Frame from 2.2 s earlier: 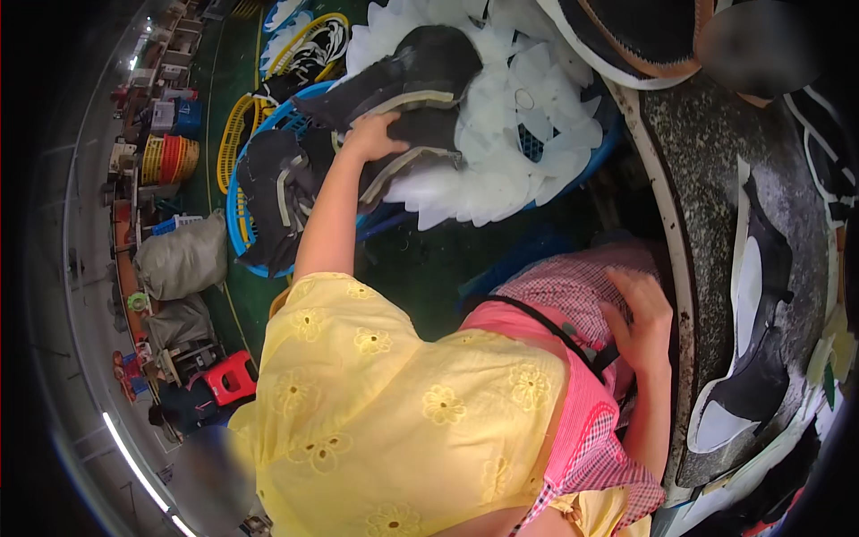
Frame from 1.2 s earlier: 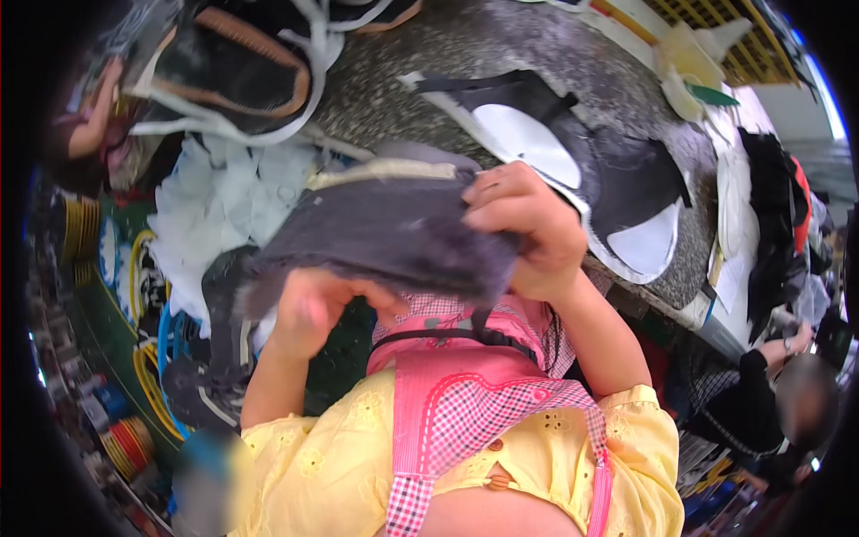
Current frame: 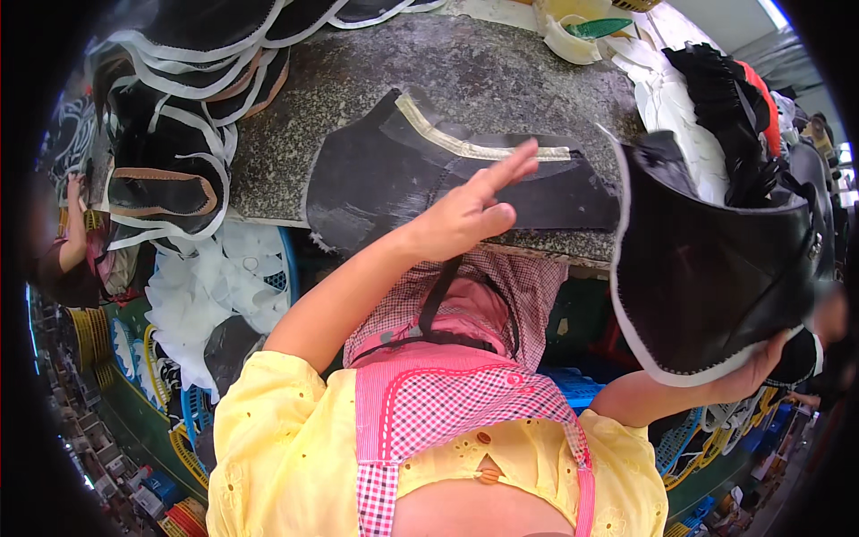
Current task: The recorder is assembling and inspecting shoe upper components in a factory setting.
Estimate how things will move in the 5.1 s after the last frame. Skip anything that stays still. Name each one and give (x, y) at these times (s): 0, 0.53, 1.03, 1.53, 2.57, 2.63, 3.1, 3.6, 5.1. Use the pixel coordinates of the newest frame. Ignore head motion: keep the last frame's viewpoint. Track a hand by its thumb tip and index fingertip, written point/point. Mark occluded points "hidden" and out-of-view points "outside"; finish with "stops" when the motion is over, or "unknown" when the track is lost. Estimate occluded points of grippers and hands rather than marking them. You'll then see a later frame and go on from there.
black boot upper with white trim: (718, 262) (677, 240) (542, 211) (494, 256) (654, 211) (652, 197) (708, 185) (531, 155) (466, 142)
white crescent toe stiffener: hidden hidden hidden hidden (399, 272) (410, 271) hidden hidden (601, 220)
left hand: (523, 229)/(523, 144) (533, 191)/(528, 117) (454, 223)/(476, 196) (361, 281)/(388, 136) (393, 298)/(373, 271) (418, 316)/(392, 273) (437, 258)/(432, 206) (412, 255)/(413, 237) (414, 209)/(461, 167)
right hand: (779, 337)/(785, 287) (743, 301)/(743, 255) (587, 282)/(614, 269) (609, 204)/(625, 212) (766, 229)/(784, 186) (765, 207)/(778, 172) (743, 114)/(738, 83) (435, 69)/(404, 48) (600, 249)/(613, 233)

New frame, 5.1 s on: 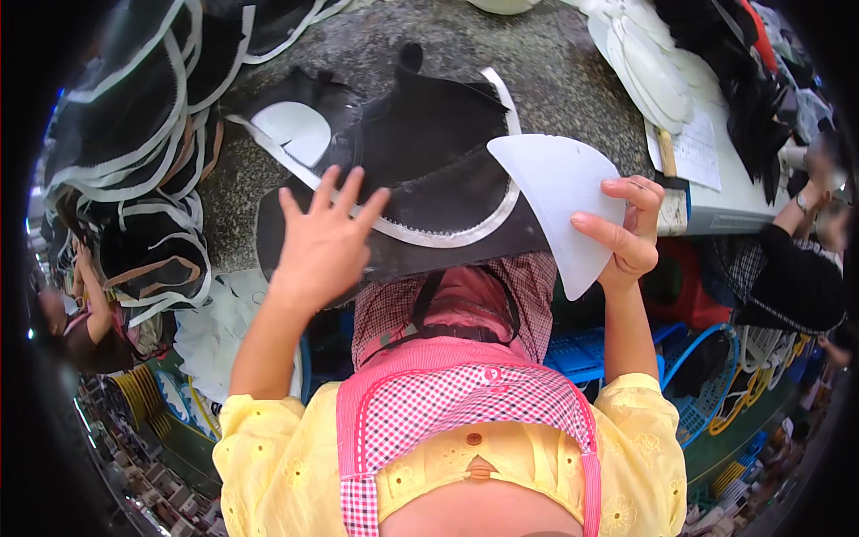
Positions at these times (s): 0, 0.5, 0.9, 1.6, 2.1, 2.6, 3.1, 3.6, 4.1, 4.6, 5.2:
black boot upper with white trim: (396, 148) (350, 141) stops
white crescent toe stiffener: (564, 201) (469, 111) (446, 190) (399, 177) (410, 182) (410, 186) (409, 179) (383, 195) (465, 170) (471, 215) (471, 213)
green glue brush: outside outside outside (509, 48) (349, 154) (424, 177) (436, 173) outside hidden hidden hidden
left hand: (362, 234)/(396, 179) (437, 134)/(449, 83) (399, 167)/(424, 134) (359, 151)/(368, 123) (355, 144)/(362, 136) (357, 146)/(360, 138) (354, 143)/(358, 138) (329, 168)/(336, 159) (373, 249)/(371, 234) (398, 251)/(407, 236) (399, 246)/(410, 233)
right hand: (569, 235)/(576, 219) (561, 47)/(577, 9) outside (582, 16)/(566, 12) (391, 144)/(376, 136) (456, 181)/(439, 170) (457, 178)/(444, 172) outside (596, 90)/(505, 118) (519, 161)/(525, 165) (514, 169)/(519, 166)

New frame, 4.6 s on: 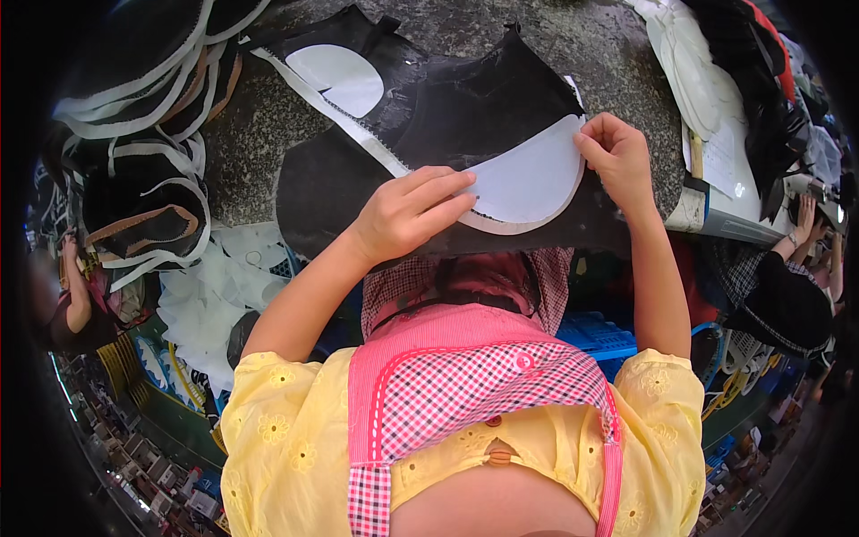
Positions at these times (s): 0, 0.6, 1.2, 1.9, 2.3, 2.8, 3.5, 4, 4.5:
black boot upper with white trim and X mark: hidden hidden hidden hidden hidden hidden (592, 89) (616, 189) (614, 351)
left hand: (449, 209)/(465, 193) (445, 204)/(463, 191) (451, 223)/(468, 199) (373, 183)/(385, 167) (425, 253)/(446, 230) (432, 187)/(460, 151) (114, 217)/outside (530, 171)/(585, 157) (497, 201)/(542, 24)
right hand: (575, 137)/(579, 142) (565, 144)/(569, 142) (484, 143)/(473, 126) (562, 118)/(566, 96) (307, 149)/(317, 73) unknown

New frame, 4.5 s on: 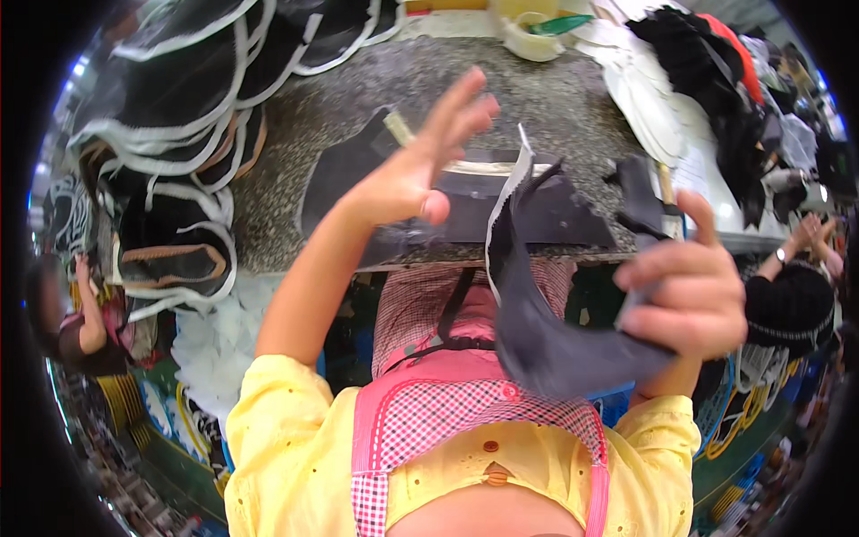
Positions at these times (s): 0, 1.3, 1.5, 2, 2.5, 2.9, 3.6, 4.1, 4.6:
dark grey lining with beige tape: (456, 208) (456, 208) (456, 208) (456, 208) (513, 106) (506, 98) (491, 97) (499, 123) (502, 129)
black boot upper with white trim and X mark: (577, 336) (439, 211) (439, 215) (448, 222) (449, 216) (438, 204) (434, 213) (439, 232) (453, 243)
left hand: (468, 230)/(498, 98) (333, 222)/(329, 213) (341, 228)/(337, 219) (345, 244)/(335, 223) (417, 161)/(411, 154) (406, 167)/(395, 163) (407, 170)/(397, 162) (412, 194)/(428, 134) (434, 221)/(428, 208)
right hand: (638, 320)/(649, 314) (466, 164)/(472, 155) (469, 173)/(484, 165) (465, 177)/(477, 168) (458, 177)/(469, 166) (457, 176)/(489, 172) (460, 173)/(491, 169) (456, 202)/(477, 184) (463, 201)/(482, 186)

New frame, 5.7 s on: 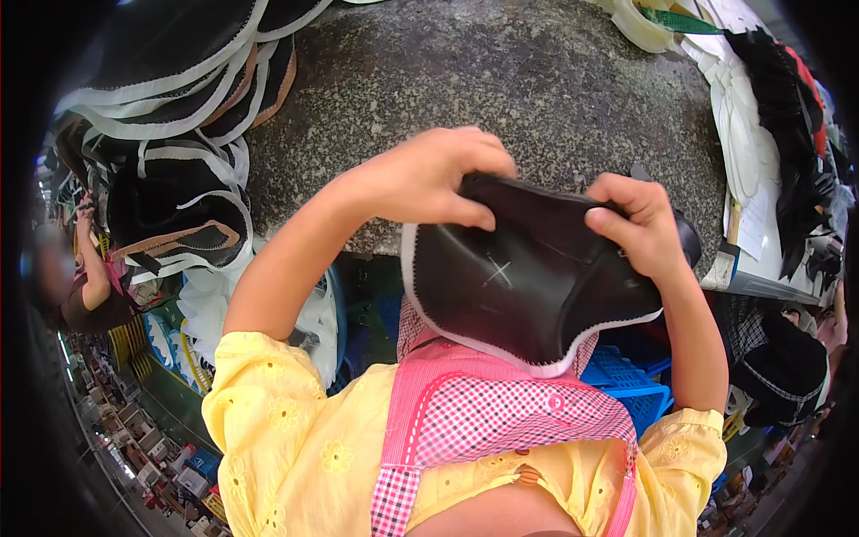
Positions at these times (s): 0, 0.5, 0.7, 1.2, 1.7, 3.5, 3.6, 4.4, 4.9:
dark grey lining with beige tape: hidden hidden hidden hidden hidden (609, 173) (606, 171) (598, 152) (633, 155)
black boot upper with white trim and X mark: (544, 268) (548, 255) (562, 286) (563, 299) (555, 314) (566, 265) (562, 264) (563, 258) (583, 257)
left hand: (504, 220)/(514, 195) (573, 146)/(541, 160) (541, 91)/(548, 156) (582, 142)/(579, 187) (621, 275)/(661, 114) (539, 257)/(544, 235) (543, 255)/(541, 241) (566, 231)/(559, 238) (576, 234)/(553, 230)
right hand: (581, 224)/(586, 213) (569, 231)/(603, 188) (582, 290)/(624, 240) (629, 250)/(640, 249) (598, 192)/(614, 190) (615, 293)/(625, 243) (617, 301)/(626, 239) (644, 266)/(650, 209) (691, 189)/(707, 140)

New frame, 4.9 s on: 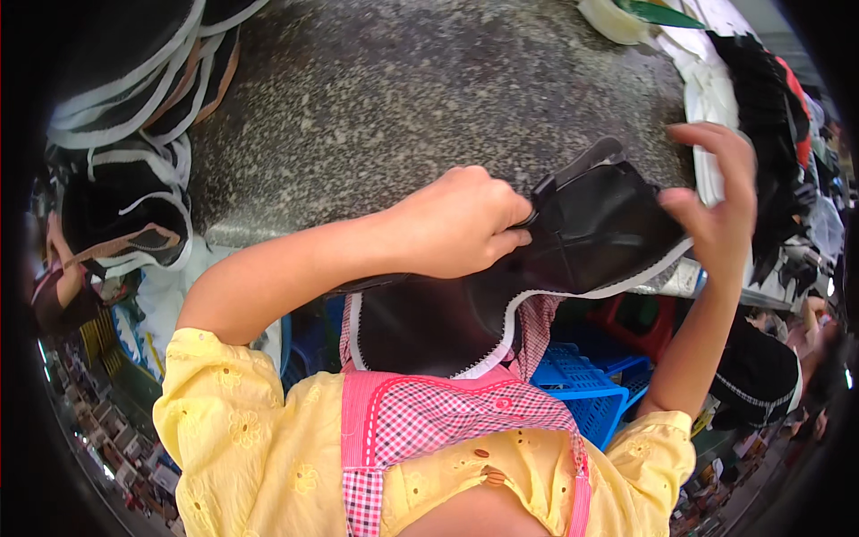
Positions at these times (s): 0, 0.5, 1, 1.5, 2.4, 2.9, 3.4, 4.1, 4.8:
dark grey lining with beige tape: (591, 154) (599, 156) (569, 164) (578, 157) hidden hidden hidden hidden hidden
black boot upper with white trim and X mark: (523, 266) (511, 275) (505, 273) (511, 278) (521, 277) (527, 283) (513, 296) (508, 295) (523, 309)
left hand: (516, 241)/(491, 234) (511, 242)/(492, 240) (499, 252)/(519, 237) (500, 246)/(512, 241) (475, 244)/(485, 222) (504, 258)/(533, 189) (546, 250)/(540, 231) (523, 232)/(517, 217) (523, 253)/(521, 233)
right hand: (656, 197)/(680, 143) (601, 229)/(610, 208) (583, 207)/(593, 199) (580, 187)/(597, 192) (546, 199)/(573, 187) (518, 227)/(550, 209) (579, 264)/(603, 249) (549, 244)/(576, 198) (551, 284)/(567, 262)

